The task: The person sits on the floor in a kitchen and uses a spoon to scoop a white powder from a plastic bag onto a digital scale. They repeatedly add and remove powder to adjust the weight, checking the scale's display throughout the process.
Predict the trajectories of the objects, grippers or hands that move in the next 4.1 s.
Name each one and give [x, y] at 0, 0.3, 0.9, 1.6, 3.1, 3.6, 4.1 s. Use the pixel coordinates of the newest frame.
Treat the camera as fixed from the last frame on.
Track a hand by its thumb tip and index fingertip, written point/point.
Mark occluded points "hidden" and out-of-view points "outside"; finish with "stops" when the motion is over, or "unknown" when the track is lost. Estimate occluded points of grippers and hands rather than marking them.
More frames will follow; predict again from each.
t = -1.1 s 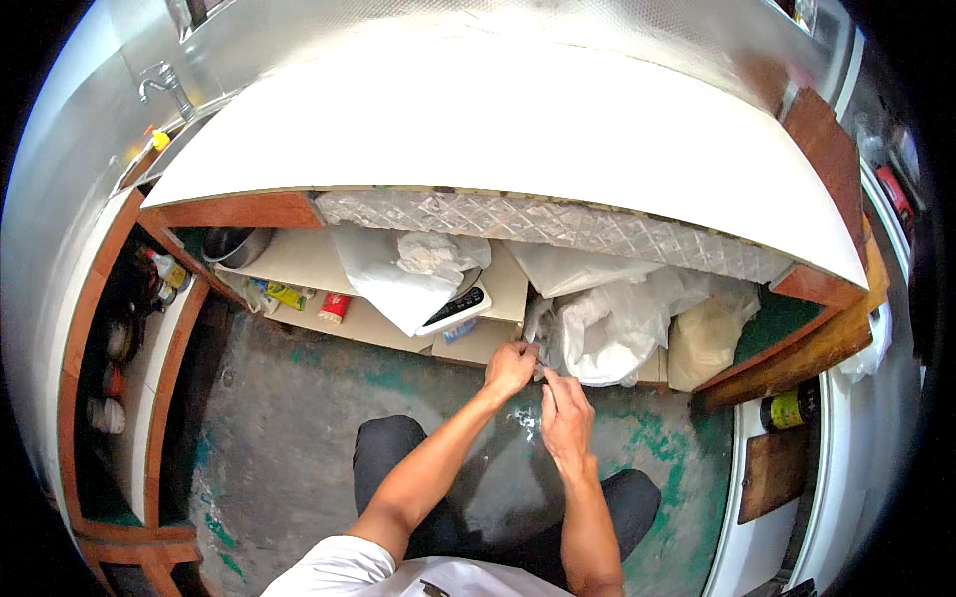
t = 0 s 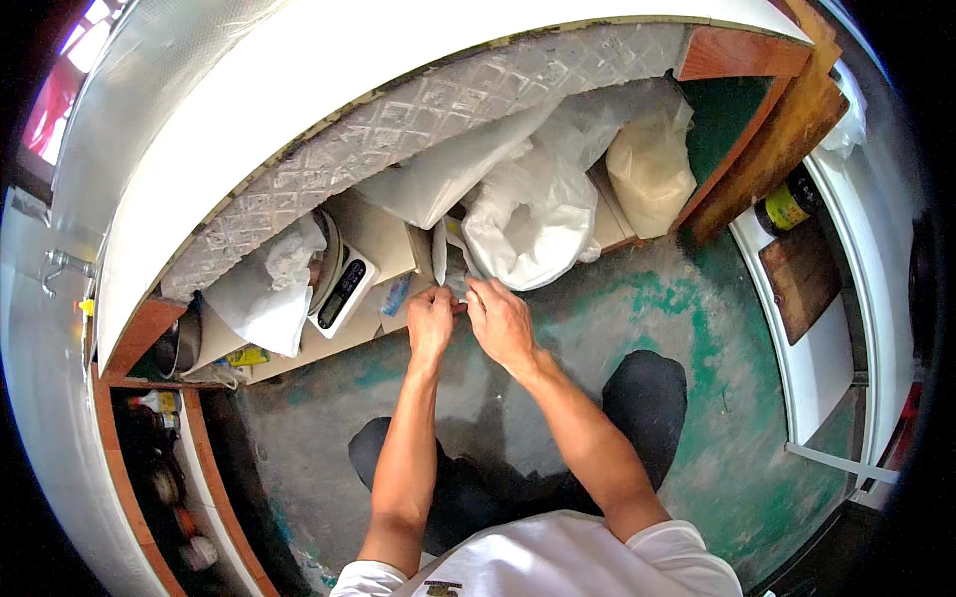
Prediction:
metal ladle spoon: [469, 288] [467, 288] [473, 276] [504, 293] [323, 290] [555, 241] [563, 259]
small plastic pouch of white powder: [451, 260] [450, 262] [453, 261] [455, 264] [447, 293] [449, 275] [449, 275]
left hand: [444, 288]/[454, 302] [444, 288]/[454, 302] [445, 286]/[456, 302] [455, 283]/[466, 295] [457, 312]/[463, 317] [360, 330]/[371, 319] [337, 330]/[343, 316]
right hand: [470, 295]/[470, 279] [471, 293]/[469, 278] [479, 296]/[477, 280] [536, 334]/[532, 313] [354, 306]/[330, 284] [642, 301]/[631, 271] [609, 287]/[602, 268]

